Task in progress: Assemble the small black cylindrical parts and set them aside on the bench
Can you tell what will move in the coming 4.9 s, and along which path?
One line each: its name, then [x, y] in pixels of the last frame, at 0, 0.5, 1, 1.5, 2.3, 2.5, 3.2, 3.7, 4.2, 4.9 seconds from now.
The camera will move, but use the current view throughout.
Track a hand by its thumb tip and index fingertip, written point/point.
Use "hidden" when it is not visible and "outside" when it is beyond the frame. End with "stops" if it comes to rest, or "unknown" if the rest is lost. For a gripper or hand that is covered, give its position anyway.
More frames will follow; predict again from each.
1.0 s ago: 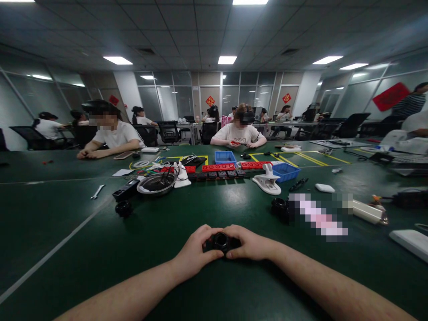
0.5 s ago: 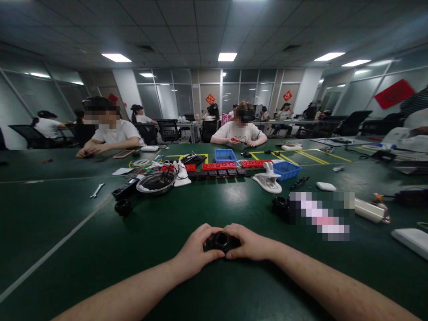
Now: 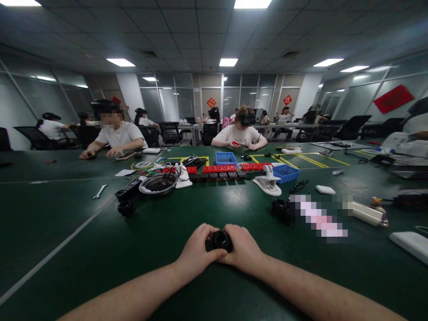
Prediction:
right hand: [217, 258]/[223, 240] [229, 260]/[222, 245] [230, 262]/[224, 246] [221, 255]/[228, 244] [228, 259]/[224, 244] [228, 258]/[223, 245] [223, 259]/[229, 243] [222, 261]/[217, 238] [227, 259]/[221, 243] [219, 256]/[227, 241]

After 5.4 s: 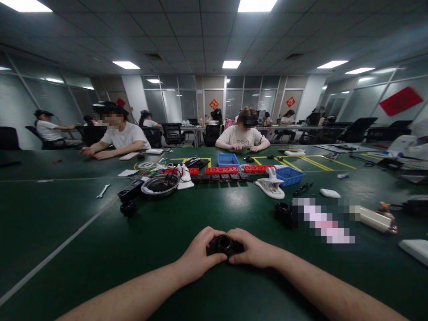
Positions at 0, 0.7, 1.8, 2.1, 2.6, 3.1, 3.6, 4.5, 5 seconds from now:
left hand: [225, 256]/[228, 238] [224, 257]/[228, 238] [227, 264]/[229, 244] [228, 263]/[229, 244] [228, 263]/[227, 245] [225, 255]/[220, 242] [227, 261]/[231, 239] [228, 263]/[225, 244] [225, 256]/[225, 240]
right hand: [230, 264]/[223, 247] [230, 262]/[225, 248] [233, 271]/[222, 250] [232, 272]/[222, 252] [232, 270]/[224, 251] [220, 261]/[229, 248] [232, 272]/[225, 251] [227, 272]/[229, 249] [226, 268]/[220, 241]

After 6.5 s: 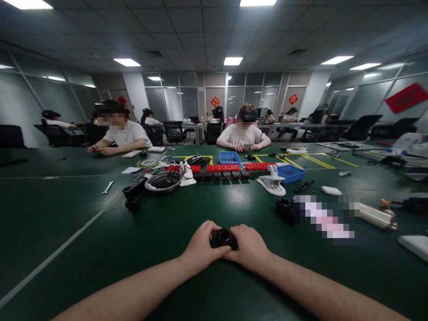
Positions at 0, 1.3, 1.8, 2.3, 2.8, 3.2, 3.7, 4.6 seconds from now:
right hand: [223, 253]/[231, 242] [232, 258]/[230, 243] [221, 257]/[226, 236] [231, 260]/[226, 246] [229, 259]/[224, 245] [229, 259]/[227, 244] [221, 258]/[225, 235] [231, 259]/[225, 245]

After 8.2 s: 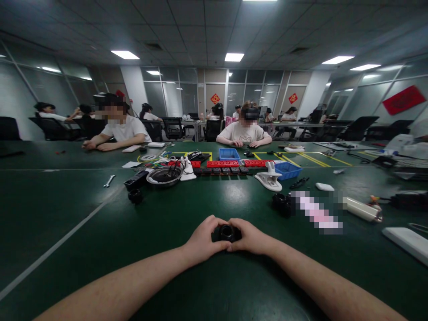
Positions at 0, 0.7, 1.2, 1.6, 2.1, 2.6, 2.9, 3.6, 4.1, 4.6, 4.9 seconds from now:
left hand: [230, 245]/[228, 228] [227, 243]/[227, 222] [227, 243]/[228, 225] [228, 244]/[228, 226] [226, 237]/[222, 224] [228, 244]/[229, 228] [228, 243]/[229, 227] [229, 245]/[228, 228] [227, 238]/[223, 225] [229, 242]/[229, 225] [227, 239]/[230, 224]
right hand: [227, 251]/[229, 235] [229, 247]/[224, 234] [231, 247]/[226, 235] [231, 247]/[228, 236] [222, 241]/[230, 233] [231, 248]/[225, 236] [232, 248]/[227, 236] [229, 250]/[231, 236] [223, 241]/[229, 231] [229, 247]/[225, 234] [230, 247]/[226, 235]

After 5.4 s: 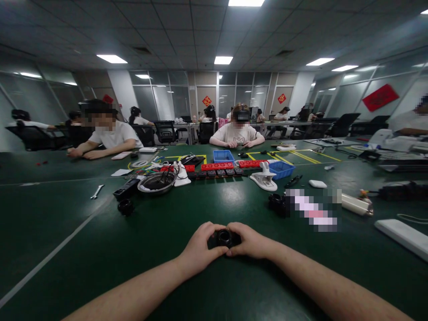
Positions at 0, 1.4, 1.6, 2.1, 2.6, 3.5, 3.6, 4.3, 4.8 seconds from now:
right hand: [228, 256]/[228, 241] [233, 256]/[224, 242] [230, 259]/[229, 241] [222, 258]/[223, 234] [232, 257]/[224, 243] [219, 251]/[228, 237] [219, 256]/[225, 235] [231, 258]/[225, 244] [226, 259]/[230, 241]

